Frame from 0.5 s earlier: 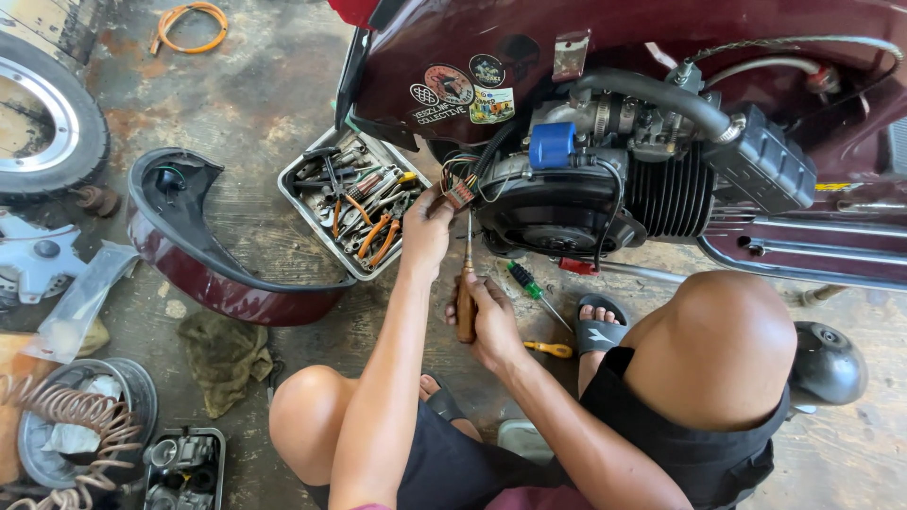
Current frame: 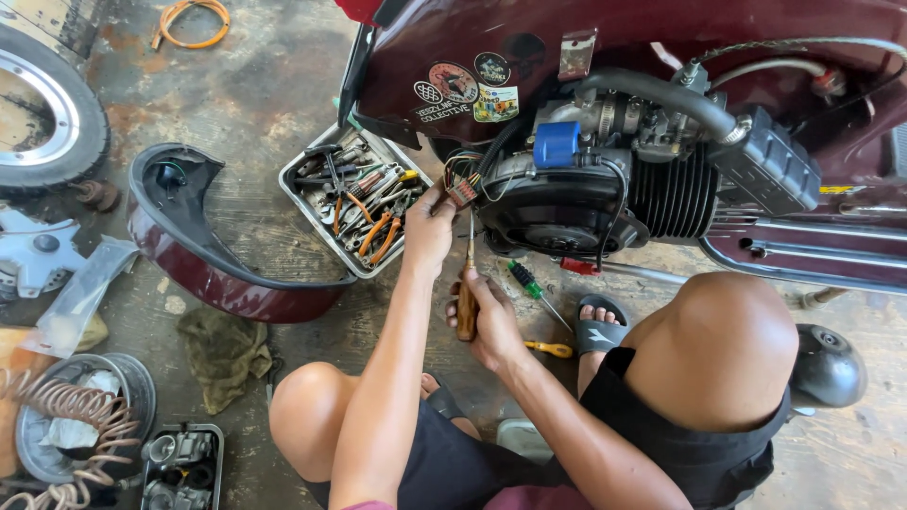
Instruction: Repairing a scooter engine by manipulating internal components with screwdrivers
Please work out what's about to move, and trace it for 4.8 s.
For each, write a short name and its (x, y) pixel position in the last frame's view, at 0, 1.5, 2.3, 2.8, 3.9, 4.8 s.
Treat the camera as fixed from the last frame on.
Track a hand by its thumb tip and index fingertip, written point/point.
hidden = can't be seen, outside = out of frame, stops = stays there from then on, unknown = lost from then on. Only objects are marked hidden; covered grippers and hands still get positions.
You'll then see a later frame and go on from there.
left hand: (452, 201)/(449, 181) (448, 203)/(445, 182) (449, 202)/(444, 182) (451, 202)/(447, 183) (457, 202)/(456, 186) (458, 204)/(463, 199)

